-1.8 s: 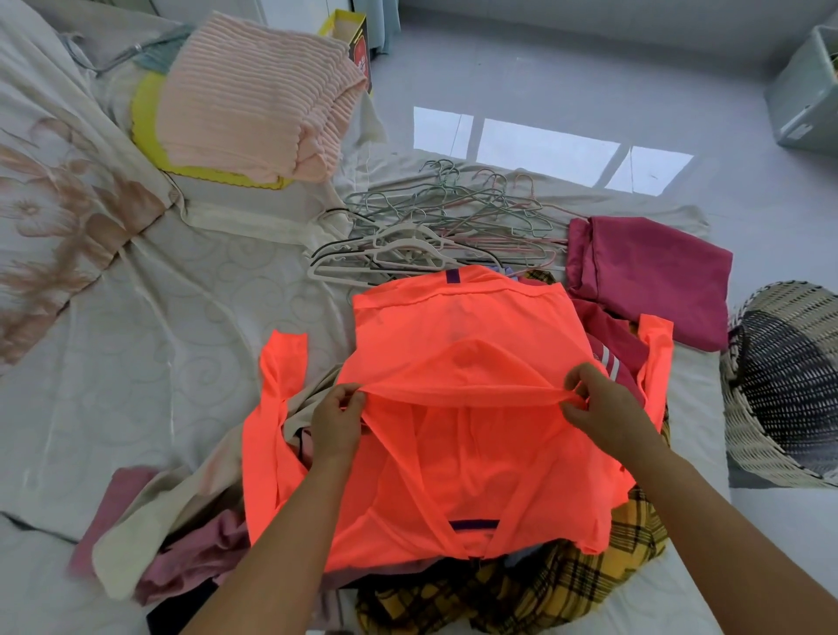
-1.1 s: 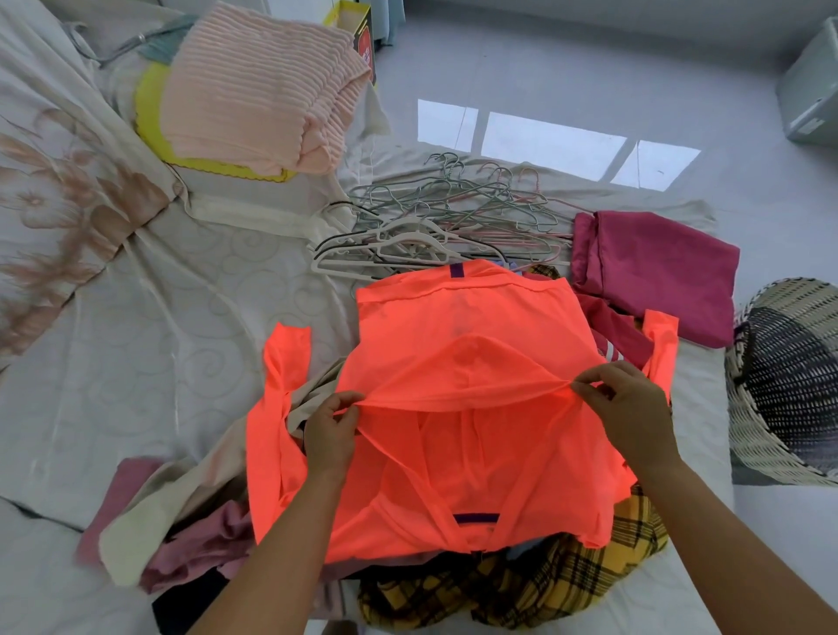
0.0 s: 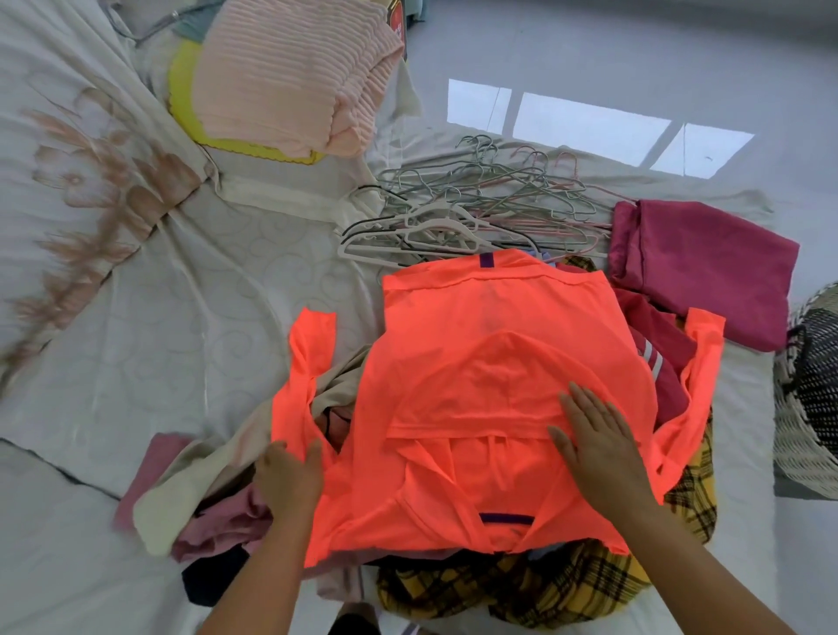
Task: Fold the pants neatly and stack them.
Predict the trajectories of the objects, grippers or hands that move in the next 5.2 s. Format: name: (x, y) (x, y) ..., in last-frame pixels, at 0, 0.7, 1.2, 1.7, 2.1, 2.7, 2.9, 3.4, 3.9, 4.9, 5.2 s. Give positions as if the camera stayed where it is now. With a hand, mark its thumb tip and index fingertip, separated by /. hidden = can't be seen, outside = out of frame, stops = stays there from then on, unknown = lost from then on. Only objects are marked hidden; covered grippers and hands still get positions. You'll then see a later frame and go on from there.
neon orange hooded jacket: (498, 406) (499, 406) (516, 404) (512, 409) (506, 413) (508, 400) (504, 390) (504, 384) (550, 380) (563, 430) (546, 413)
left hand: (314, 441)/(285, 449) (293, 405)/(297, 391) (456, 496)/(428, 449) (378, 565)/(395, 539) (435, 553)/(441, 534) (419, 578)/(425, 553) (374, 355)/(378, 364) (396, 308)/(393, 311) (489, 359)/(472, 352) (439, 559)/(461, 549) (410, 521)/(429, 519)
right hand: (550, 419)/(557, 394) (460, 412)/(451, 398) (536, 394)/(511, 410) (604, 364)/(605, 367) (596, 349)/(601, 359) (656, 326)/(664, 320) (640, 332)/(637, 320) (656, 313)/(650, 288) (737, 280)/(712, 271) (753, 238)/(730, 193) (595, 165)/(603, 118)

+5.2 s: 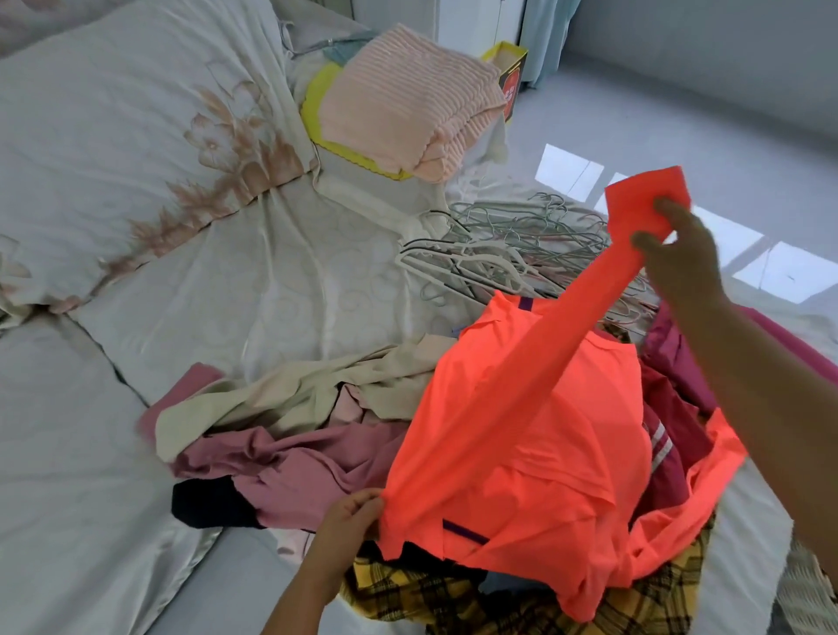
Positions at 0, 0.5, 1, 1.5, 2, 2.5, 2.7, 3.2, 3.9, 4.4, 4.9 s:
neon orange hooded jacket: (530, 439) (524, 427) (528, 431) (525, 434) (528, 434) (528, 440) (524, 438) (531, 448) (552, 451) (518, 434) (506, 431)
left hand: (380, 500)/(397, 504) (402, 507)/(372, 503) (401, 527)/(396, 537) (353, 525)/(355, 523) (403, 539)/(396, 535) (394, 537)/(402, 518) (524, 544)/(537, 534) (589, 579)/(581, 526) (618, 546)/(635, 517) (521, 530)/(527, 504) (559, 478)/(538, 476)
right hand: (635, 233)/(654, 196) (509, 400)/(515, 406) (486, 457)/(496, 462) (510, 440)/(514, 445) (506, 459)/(509, 454) (572, 475)/(572, 469) (623, 541)/(616, 546) (644, 545)/(633, 545) (781, 511)/(740, 502) (579, 378)/(572, 380) (617, 367)/(618, 371)

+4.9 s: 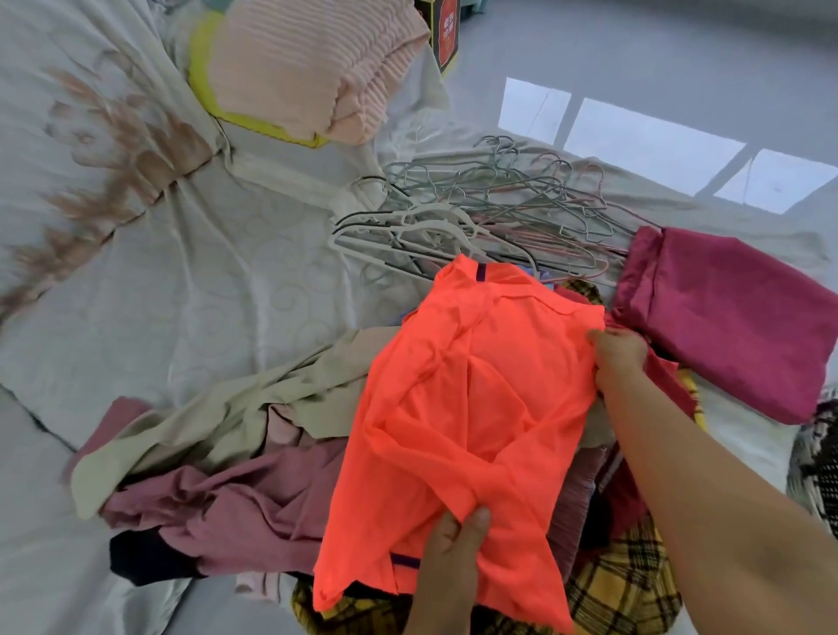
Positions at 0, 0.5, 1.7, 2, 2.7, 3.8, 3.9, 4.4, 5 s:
neon orange hooded jacket: (458, 432) (451, 434) (445, 467) (453, 457) (446, 424) (455, 438) (460, 432) (459, 421) (449, 432)
left hand: (504, 502)/(490, 488) (457, 556)/(451, 515) outside/(462, 619) (390, 447)/(388, 450) (347, 304)/(352, 303) (390, 177)/(349, 150) (509, 163)/(454, 153) (446, 430)/(422, 424) (369, 479)/(333, 464)
right hand: (582, 334)/(585, 337) (531, 366)/(522, 353) outside/(448, 629) (462, 563)/(448, 543) (477, 504)/(481, 482) (444, 581)/(443, 552) (462, 556)/(461, 551) (474, 517)/(482, 546) (481, 557)/(512, 584)

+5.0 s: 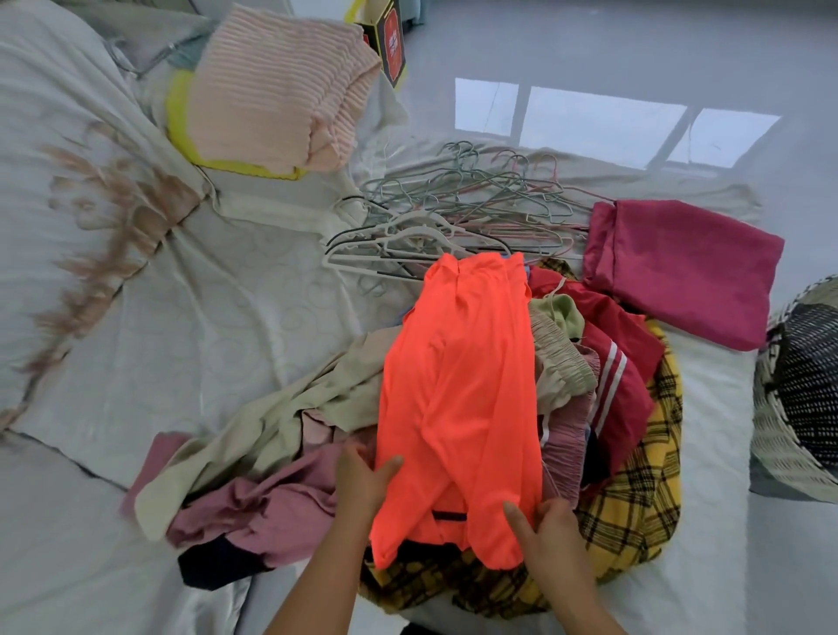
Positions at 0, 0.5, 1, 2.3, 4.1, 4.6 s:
neon orange hooded jacket: (461, 403) (457, 414) (441, 472) (438, 453) (781, 257) (697, 266)
left hand: (401, 454)/(367, 450) (385, 476)/(382, 478) (334, 499)/(344, 527) (352, 444)/(357, 456) (698, 224)/(734, 221) (628, 317)/(623, 307)
right hand: (505, 497)/(534, 514) (527, 507)/(517, 524) (527, 555)/(518, 572) (527, 461)/(530, 475) outside (758, 315)/(745, 313)

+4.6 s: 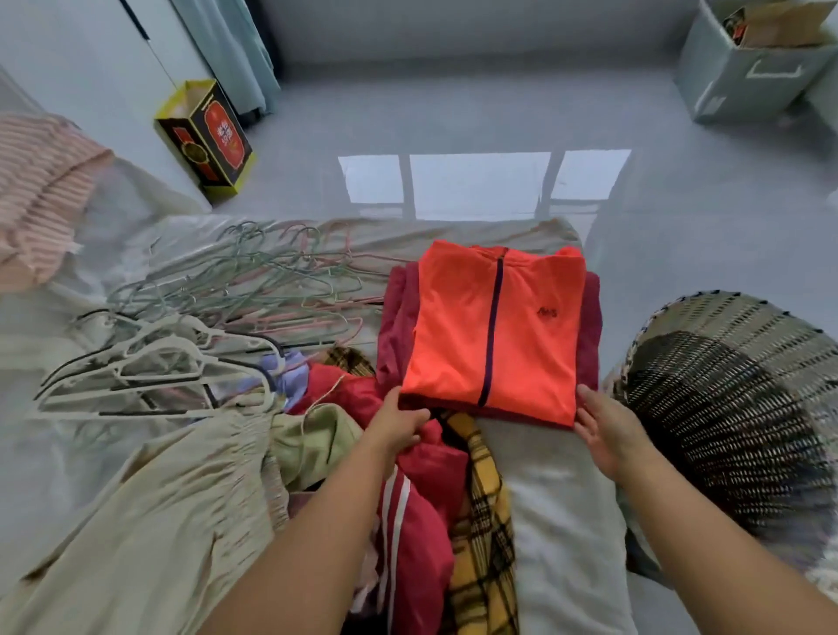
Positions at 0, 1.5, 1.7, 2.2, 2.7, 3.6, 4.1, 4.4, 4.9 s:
left hand: (424, 415)/(421, 400) outside outside unknown

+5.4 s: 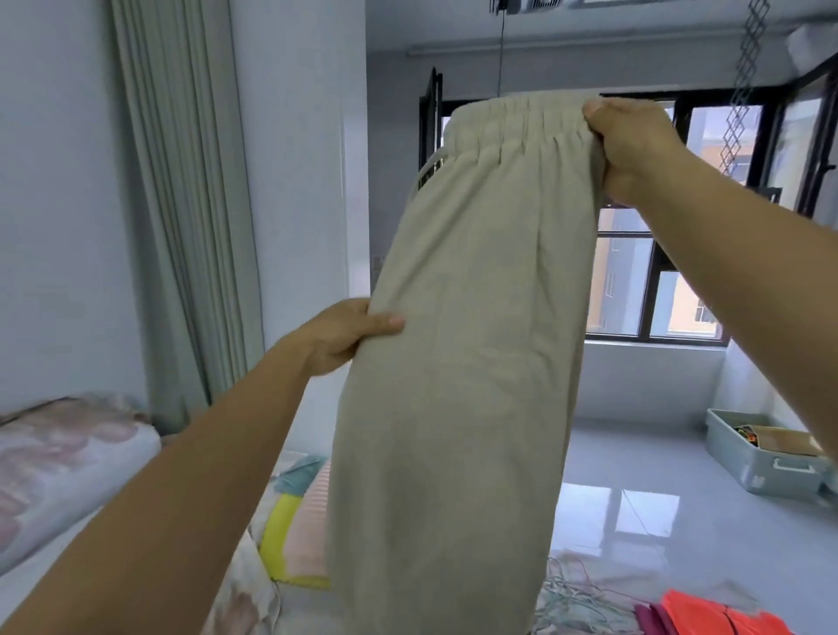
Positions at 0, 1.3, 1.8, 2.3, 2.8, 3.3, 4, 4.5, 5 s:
beige pants: (465, 406) hidden hidden (448, 612) (398, 452) (414, 484) outside outside outside

